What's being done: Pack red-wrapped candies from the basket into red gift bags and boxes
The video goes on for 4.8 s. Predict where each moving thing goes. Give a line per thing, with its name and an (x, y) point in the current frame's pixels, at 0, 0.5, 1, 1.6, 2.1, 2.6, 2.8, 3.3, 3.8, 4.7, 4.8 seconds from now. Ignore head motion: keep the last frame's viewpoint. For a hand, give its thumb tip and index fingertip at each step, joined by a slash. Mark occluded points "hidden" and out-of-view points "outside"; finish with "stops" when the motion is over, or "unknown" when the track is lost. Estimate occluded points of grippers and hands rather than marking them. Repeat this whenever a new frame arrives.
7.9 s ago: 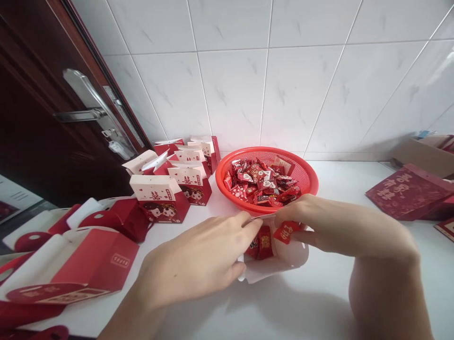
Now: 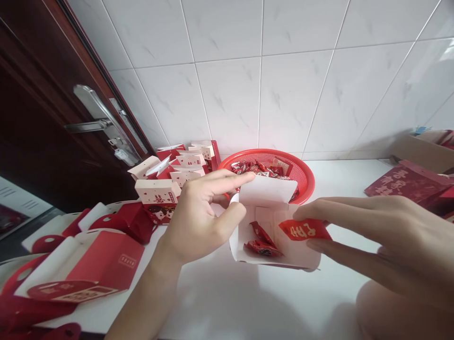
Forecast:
red gift box with white interior: (271, 227) (269, 229) (266, 192) (265, 196) (263, 199) (265, 195) (266, 197) (272, 224) (276, 234) (270, 258) (270, 259)
red candy with gold lettering: (304, 230) (304, 230) (292, 200) (290, 195) (291, 198) (291, 195) (295, 192) (303, 210) (281, 242) hidden hidden
left hand: (237, 203)/(256, 174) (231, 203)/(264, 179) (228, 188)/(264, 169) (230, 183)/(259, 165) (231, 186)/(261, 169) (226, 183)/(253, 160) (221, 183)/(244, 157) (223, 199)/(252, 172) (233, 205)/(260, 177) (250, 229)/(283, 231) (250, 229)/(280, 233)
right hand: (314, 237)/(292, 230) (324, 233)/(287, 218) (302, 205)/(283, 211) (300, 194)/(281, 194) (300, 197)/(282, 202) (301, 194)/(285, 198) (306, 193)/(293, 197) (315, 212)/(298, 211) (303, 224)/(288, 230) (300, 175)/(298, 176) (292, 174)/(288, 175)

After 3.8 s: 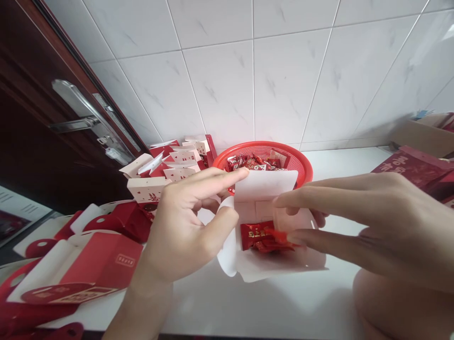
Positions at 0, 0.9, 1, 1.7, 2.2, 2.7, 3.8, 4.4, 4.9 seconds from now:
red gift box with white interior: (270, 230) (266, 253) (266, 253) (262, 265) (259, 256) (257, 256) (252, 244) (253, 253) (253, 237)
red candy with white heart label: hidden hidden hidden hidden hidden (263, 177) (275, 164) (257, 205) (243, 236)
left hand: (224, 201)/(251, 170) (245, 225)/(279, 225) (245, 224)/(276, 227) (243, 231)/(266, 243) (240, 225)/(259, 238) (241, 227)/(259, 236) (237, 217)/(245, 226) (236, 220)/(253, 228) (239, 215)/(254, 210)
right hand: (298, 218)/(282, 225) (296, 166)/(294, 167) (288, 166)/(284, 167) (267, 185)/(261, 185) (264, 175)/(259, 180) (267, 188)/(253, 176) (275, 154)/(278, 159) (257, 234)/(253, 250) (283, 199)/(282, 202)

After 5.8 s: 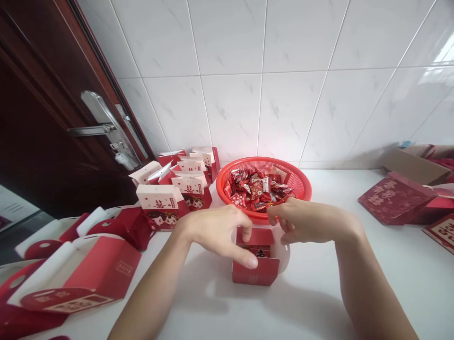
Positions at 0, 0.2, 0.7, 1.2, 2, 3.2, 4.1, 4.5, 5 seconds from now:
red gift box with white interior: (257, 259) (255, 257) (253, 260) (252, 258) (255, 260) (359, 204) (364, 203) stops
red and cream gift bag with cartoon couple: (162, 208) (162, 208) (162, 208) (162, 208) (162, 208) (162, 208) (168, 212) (251, 266) (253, 250)
left hand: (251, 263)/(242, 248) (244, 254)/(244, 248) (250, 247)/(243, 237) (243, 238)/(255, 238) (251, 245)/(247, 239) (256, 238)/(263, 218) (187, 188)/(184, 191) (236, 225)/(242, 229) (251, 227)/(259, 237)
right hand: (286, 240)/(284, 231) (282, 238)/(281, 231) (268, 251)/(265, 255) (269, 245)/(266, 253) (248, 286)/(259, 252) (354, 198)/(358, 187) (289, 224)/(282, 218) (284, 233)/(282, 217) (281, 242)/(277, 232)

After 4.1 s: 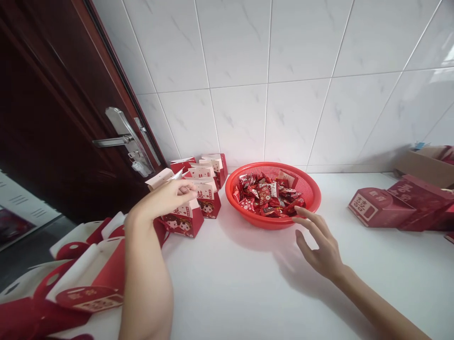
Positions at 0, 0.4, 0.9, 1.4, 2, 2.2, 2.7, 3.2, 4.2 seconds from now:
red and cream gift bag with cartoon couple: (182, 216) (265, 269) (265, 254) stops
red candy with white label: hidden hidden hidden hidden (283, 196) (282, 187) (281, 184) (272, 191) (271, 185)
left hand: (200, 193)/(197, 196) (249, 228)/(255, 232) (264, 230)/(271, 240) (255, 226)/(260, 224) (256, 200)/(256, 200) (257, 195)/(257, 194) (266, 219)/(271, 209) (275, 203)/(275, 183) (272, 185)/(265, 196)
right hand: (300, 229)/(292, 222) (295, 237)/(292, 221) (292, 246)/(288, 236) (301, 228)/(297, 210) (286, 207)/(285, 203) (280, 187)/(282, 189) (285, 172)/(285, 178) (277, 179)/(275, 184) (275, 179)/(273, 176)

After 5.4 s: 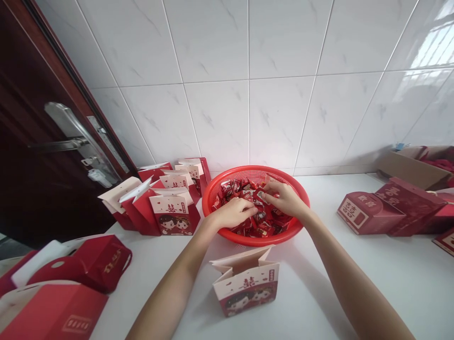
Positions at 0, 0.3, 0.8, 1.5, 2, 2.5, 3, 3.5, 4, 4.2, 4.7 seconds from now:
red candy with white label: (260, 197) (260, 197) (261, 198) (260, 200) (261, 199) (267, 197) (265, 199) (260, 196) (262, 188) (264, 185) (254, 196)
small red wrapped candy: hidden hidden hidden hidden (243, 201) (250, 199) (252, 200) (248, 198) (249, 191) (252, 195) (242, 189)
left hand: (257, 209)/(250, 221) (248, 230)/(254, 234) (247, 216)/(253, 214) (252, 218)/(260, 215) (243, 207)/(246, 208) (246, 199)/(248, 190) (257, 200)/(256, 195) (258, 213)/(257, 207) (249, 196)/(250, 190) (246, 202)/(253, 193) (249, 194)/(247, 188)
right hand: (261, 193)/(266, 199) (262, 194)/(266, 199) (261, 195)/(264, 200) (262, 196)/(267, 202) (261, 195)/(266, 201) (262, 191)/(268, 197) (259, 194)/(267, 201) (255, 190)/(263, 198) (259, 181)/(265, 190) (263, 179)/(264, 184) (248, 201)/(245, 194)

